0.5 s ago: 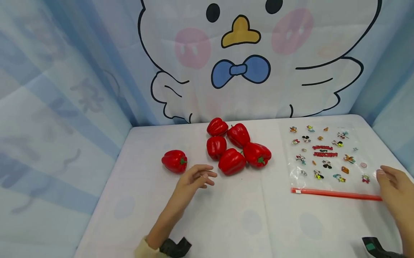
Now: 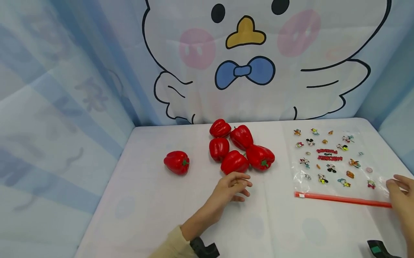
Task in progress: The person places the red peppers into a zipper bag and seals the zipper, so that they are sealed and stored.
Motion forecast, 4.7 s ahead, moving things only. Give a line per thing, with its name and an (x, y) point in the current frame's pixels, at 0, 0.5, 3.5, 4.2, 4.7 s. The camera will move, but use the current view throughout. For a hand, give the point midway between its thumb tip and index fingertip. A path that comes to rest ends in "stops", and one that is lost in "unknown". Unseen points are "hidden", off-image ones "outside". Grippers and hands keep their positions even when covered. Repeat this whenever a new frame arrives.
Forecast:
left hand: (249, 179) (271, 181) (309, 173) (296, 164) (296, 159)
right hand: (398, 180) (399, 186) (362, 201) (350, 210) (317, 179)

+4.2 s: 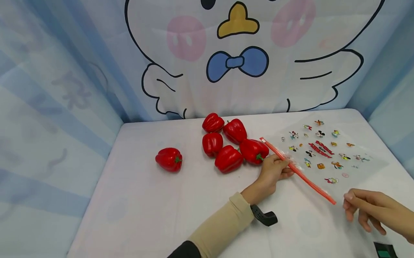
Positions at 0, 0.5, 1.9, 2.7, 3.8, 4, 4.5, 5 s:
left hand: (290, 158) (290, 153) (293, 157) (292, 160) (294, 174) (293, 172) (290, 169) (258, 157)
right hand: (343, 201) (311, 173) (305, 176) (317, 173) (323, 166) stops

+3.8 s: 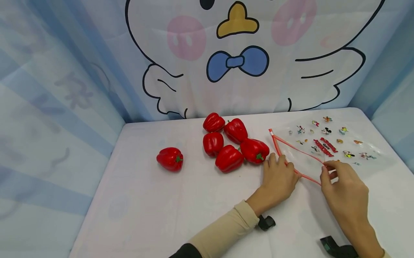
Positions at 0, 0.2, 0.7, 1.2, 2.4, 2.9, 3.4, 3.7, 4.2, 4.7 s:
red bell pepper: (229, 158) (229, 158) (229, 158) (229, 158) (230, 158) (230, 157) (235, 156) (244, 156) (269, 157) (284, 160)
left hand: (295, 174) (294, 172) (291, 169) (258, 157) (232, 159) (233, 158) (238, 156) (249, 155) (270, 158) (284, 160)

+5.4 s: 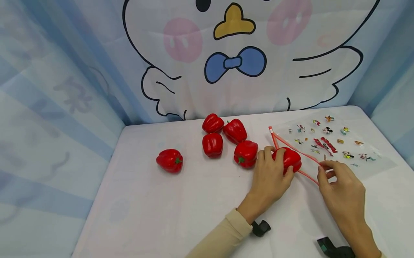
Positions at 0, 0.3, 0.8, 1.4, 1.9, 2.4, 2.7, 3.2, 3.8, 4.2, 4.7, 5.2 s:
red bell pepper: (287, 161) (288, 158) (290, 155) (290, 155) (290, 153) (294, 149) (294, 149) (296, 149) (300, 145) stops
left hand: (287, 159) (288, 156) (289, 152) (288, 156) (286, 154) (289, 148) (289, 149) (288, 149) (294, 146) stops

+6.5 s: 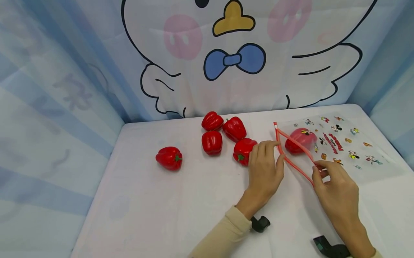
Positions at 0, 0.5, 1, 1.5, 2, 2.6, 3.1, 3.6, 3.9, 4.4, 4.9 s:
red bell pepper: (301, 140) (301, 140) (301, 140) (301, 140) (301, 140) (301, 140) (301, 140) (304, 139) (309, 138) (313, 137) (316, 136)
red bell pepper: (245, 152) (245, 152) (246, 151) (246, 151) (249, 151) (265, 155) (276, 154) (283, 152) (287, 152) (294, 155) (299, 156)
left hand: (281, 149) (260, 146) (253, 148) (251, 150) (253, 149) (263, 150) (275, 149) (281, 148) (286, 149) (294, 151) (301, 153)

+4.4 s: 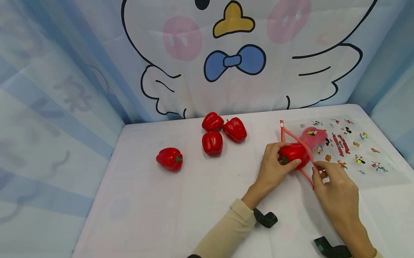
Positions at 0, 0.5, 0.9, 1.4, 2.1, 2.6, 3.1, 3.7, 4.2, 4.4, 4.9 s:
red bell pepper: (313, 138) (317, 137) (318, 135) (320, 132) stops
red bell pepper: (294, 156) (300, 157) (302, 154) (302, 150) (298, 147) (299, 146) (301, 146) (303, 147) (304, 147) (304, 148) (307, 150)
left hand: (294, 152) (302, 154) (303, 153) (301, 149) (295, 144) (296, 145) (301, 147) (302, 147) (303, 147) (303, 148) (296, 152)

